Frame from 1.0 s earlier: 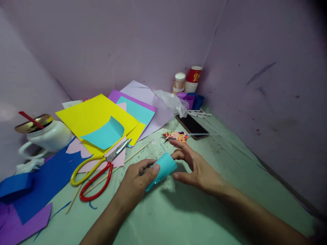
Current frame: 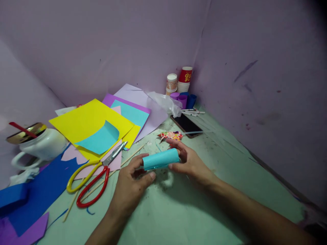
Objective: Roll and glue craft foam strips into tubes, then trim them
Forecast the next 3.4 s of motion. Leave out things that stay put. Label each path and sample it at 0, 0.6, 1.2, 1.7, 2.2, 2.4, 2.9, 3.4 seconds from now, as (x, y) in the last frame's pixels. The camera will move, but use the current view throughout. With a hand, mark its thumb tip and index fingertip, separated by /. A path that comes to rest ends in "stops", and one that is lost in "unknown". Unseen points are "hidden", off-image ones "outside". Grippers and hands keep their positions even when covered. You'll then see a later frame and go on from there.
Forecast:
light blue foam tube: (161, 160) (161, 162) (161, 162) (163, 163) (163, 161) (160, 159) (149, 163) (166, 183)
left hand: (155, 172)/(153, 160) (155, 171)/(154, 160) (155, 170)/(155, 160) (159, 172)/(158, 162) (156, 170)/(156, 163) (152, 168)/(152, 160) (142, 170)/(143, 171) (152, 197)/(165, 197)
right hand: (169, 169)/(165, 141) (170, 170)/(165, 143) (164, 175)/(162, 143) (166, 172)/(163, 144) (169, 170)/(165, 142) (170, 167)/(167, 141) (165, 167)/(168, 142) (165, 205)/(147, 164)

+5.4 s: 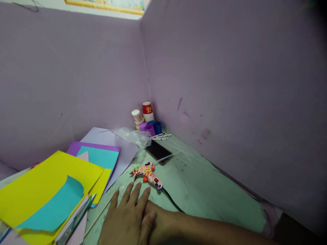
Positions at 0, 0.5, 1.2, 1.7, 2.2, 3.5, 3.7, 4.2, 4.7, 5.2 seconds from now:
light blue foam tube: hidden (128, 225) (134, 219) (128, 234) (131, 243) (125, 217) (124, 216) (127, 212) (120, 212) (133, 223)

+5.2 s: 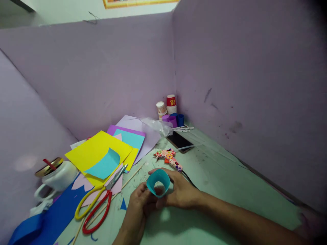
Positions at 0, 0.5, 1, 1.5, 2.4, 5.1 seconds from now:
left hand: (153, 184)/(154, 185) (147, 193)/(141, 180) (153, 195)/(147, 181) (154, 196)/(146, 182) (154, 195)/(146, 179) unknown
right hand: (156, 209)/(149, 181) (157, 200)/(151, 190) (156, 204)/(152, 190) (156, 204)/(151, 190) (155, 203)/(151, 189) (178, 114)/(179, 112)

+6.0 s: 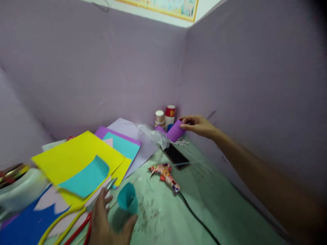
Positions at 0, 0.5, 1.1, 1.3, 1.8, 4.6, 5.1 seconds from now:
light blue foam tube: (127, 199) (131, 198) (132, 199) (132, 199) (124, 203) (126, 187) (126, 187)
purple foam tube: (175, 131) (150, 201) (149, 196) (149, 197) (149, 199) (154, 200) (149, 210)
red and yellow scissors: (88, 207) (88, 207) (88, 207) (88, 207) (88, 207) (112, 232) (114, 233)
left hand: (128, 205)/(102, 187) (138, 212)/(130, 187) (139, 212)/(134, 196) (140, 210)/(134, 198) (130, 202)/(129, 198) outside/(118, 212) outside/(117, 216)
right hand: (181, 126)/(182, 128) (146, 204)/(144, 188) (144, 214)/(145, 180) (144, 215)/(146, 180) (149, 190)/(143, 197) (153, 205)/(148, 188) (147, 222)/(142, 202)

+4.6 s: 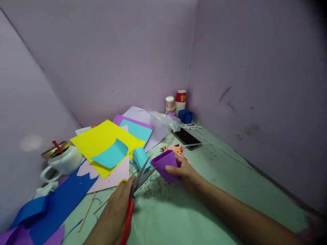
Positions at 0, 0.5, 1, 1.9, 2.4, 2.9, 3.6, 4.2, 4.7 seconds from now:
purple foam tube: (166, 166) (162, 173) (162, 173) (165, 173) (160, 177) (161, 179) (159, 182) stops
red and yellow scissors: (133, 191) (133, 193) (134, 191) (134, 192) (136, 192) (136, 193) (139, 193) stops
left hand: (128, 201)/(136, 175) (127, 211)/(135, 179) (127, 200)/(138, 181) (130, 202)/(140, 185) stops
right hand: (165, 169)/(160, 159) (160, 180)/(155, 169) (159, 179)/(155, 171) (159, 177)/(158, 170) (156, 186)/(154, 176) (156, 184)/(156, 179) (155, 191)/(155, 185) (155, 191)/(152, 184) (154, 193)/(152, 185)

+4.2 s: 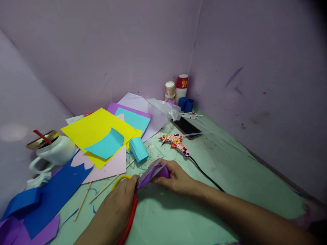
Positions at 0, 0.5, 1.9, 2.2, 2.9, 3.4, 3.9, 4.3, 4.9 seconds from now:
purple foam tube: (157, 174) (156, 175) (163, 160) (158, 165) (156, 173) (159, 172) (165, 158) (208, 142) (216, 145)
red and yellow scissors: (137, 184) (136, 185) (100, 173) (100, 174) (100, 177) stops
left hand: (130, 194)/(140, 180) (126, 194)/(137, 180) (101, 179)/(100, 179) unknown
right hand: (152, 182)/(150, 175) (151, 184)/(149, 176) (161, 162)/(157, 147) (154, 185)/(151, 153) (161, 186)/(151, 167) (162, 183)/(153, 164) (169, 167)/(163, 150) (211, 150)/(207, 136) (221, 146)/(232, 124)

